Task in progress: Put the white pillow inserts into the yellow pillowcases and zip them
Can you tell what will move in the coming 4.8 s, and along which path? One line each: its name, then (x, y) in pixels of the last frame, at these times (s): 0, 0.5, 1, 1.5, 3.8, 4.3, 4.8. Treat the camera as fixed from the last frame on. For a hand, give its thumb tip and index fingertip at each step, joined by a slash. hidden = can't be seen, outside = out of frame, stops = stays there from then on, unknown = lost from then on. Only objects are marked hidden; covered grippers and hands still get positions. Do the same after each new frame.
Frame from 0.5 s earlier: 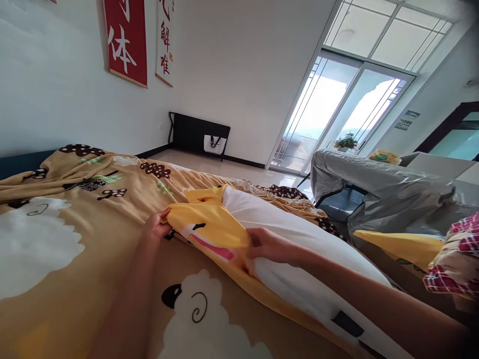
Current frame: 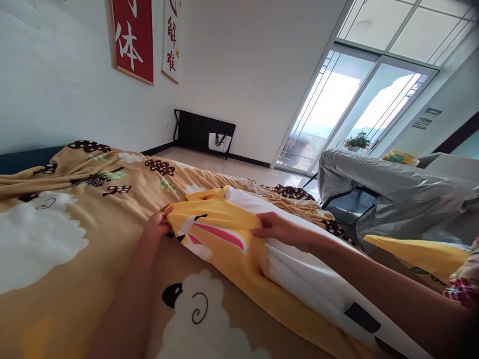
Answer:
yellow pillowcase with rabbit print: (228, 243) (233, 243) (223, 250) (211, 251) (221, 251) stops
right hand: (251, 236)/(257, 235) (254, 229)/(260, 229) (249, 254)/(248, 250) (241, 234)/(244, 232) (205, 195)/(205, 199) (196, 200)/(192, 204) (200, 192)/(198, 194)

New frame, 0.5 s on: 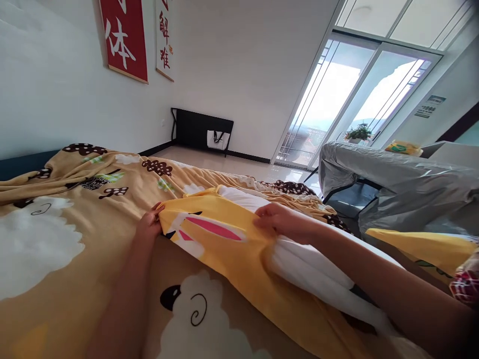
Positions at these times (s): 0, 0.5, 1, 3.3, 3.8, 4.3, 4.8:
yellow pillowcase with rabbit print: (231, 243) (220, 251) (208, 252) (219, 251) stops
right hand: (250, 229)/(256, 229) (246, 254)/(245, 251) (238, 234)/(241, 232) (201, 194)/(201, 199) (192, 200)/(188, 204) (196, 192)/(194, 194) (191, 194)/(191, 196)

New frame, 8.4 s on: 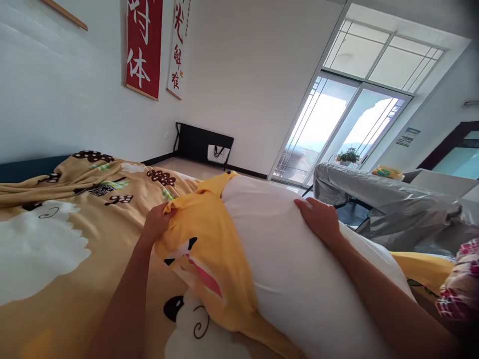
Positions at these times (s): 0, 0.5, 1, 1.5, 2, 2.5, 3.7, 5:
yellow pillowcase with rabbit print: (208, 255) (186, 228) (206, 195) (203, 195) (209, 200) (208, 193) (199, 207) (215, 209)
white pillow insert: (311, 269) (320, 263) (329, 270) (347, 271) (331, 257) (356, 257) (377, 278) (358, 261)
left hand: (176, 210)/(176, 210) (163, 209)/(167, 205) (200, 205)/(204, 192) (206, 205)/(204, 203) (211, 209)/(208, 210) (206, 203)/(204, 201) (232, 228)/(242, 222) (248, 234)/(255, 232)
right hand: (298, 200)/(302, 207) (297, 236)/(302, 236) (317, 281)/(315, 273) (268, 254)/(274, 219) (232, 252)/(217, 231) (249, 233)/(242, 208) (251, 294)/(236, 254) (276, 225)/(278, 203)

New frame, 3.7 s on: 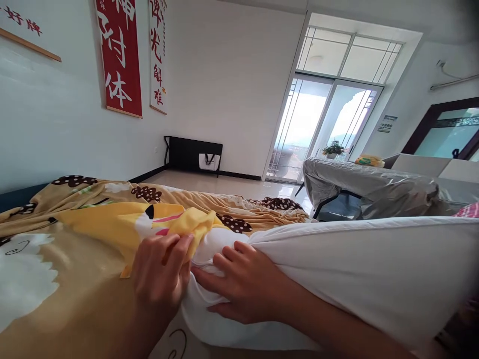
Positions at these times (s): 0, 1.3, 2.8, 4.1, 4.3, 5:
yellow pillowcase with rabbit print: (142, 227) (169, 225) (195, 241) (177, 253) (173, 255) (180, 254)
white pillow insert: (329, 277) (316, 261) (307, 261) (299, 263) (295, 261) (291, 254)
left hand: (184, 244)/(191, 237) (206, 247)/(212, 244) (147, 224)/(139, 219) (152, 218)/(146, 218) (155, 223)/(150, 218) (144, 241)/(145, 232)
right hand: (210, 313)/(194, 270) (238, 233)/(237, 210) (211, 189)/(203, 181) (186, 202)/(185, 205) (162, 209)/(162, 211) (159, 221)/(164, 224)

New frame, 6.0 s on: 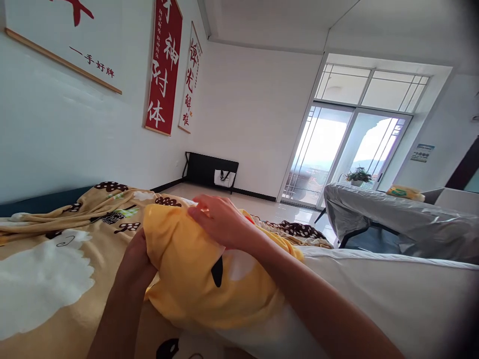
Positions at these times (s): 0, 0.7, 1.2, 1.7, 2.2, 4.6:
white pillow insert: (348, 304) (343, 303) (349, 306) (342, 306) (339, 305) (373, 332)
left hand: (166, 233)/(164, 227) (166, 244)/(161, 241) (157, 243)/(155, 235) (141, 249)/(150, 242) (177, 235)/(173, 228) unknown
right hand: (191, 209)/(196, 219) (173, 222)/(185, 225) (173, 219)/(188, 230) (178, 210)/(187, 223) (176, 209)/(185, 223) (315, 260)/(318, 256)

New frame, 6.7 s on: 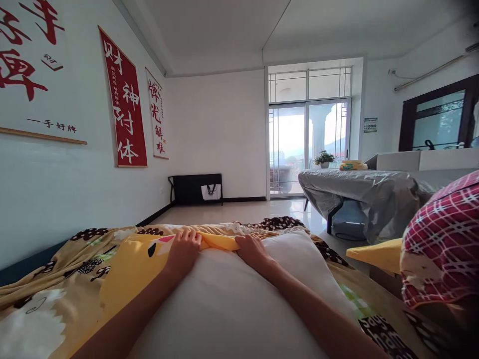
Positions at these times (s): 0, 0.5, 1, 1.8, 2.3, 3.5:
yellow pillowcase with rabbit print: (139, 267) (139, 278) (140, 293) (124, 327) (131, 343) (163, 333)
white pillow insert: (239, 304) (252, 323) (260, 316) (251, 327) (256, 302) (263, 292)
left hand: (192, 240)/(195, 240) (213, 241)/(214, 243) (224, 245)/(227, 245) outside outside outside
right hand: (236, 247)/(236, 247) (230, 265)/(229, 267) (213, 288)/(216, 277) outside (236, 316)/(220, 302) (239, 298)/(214, 281)

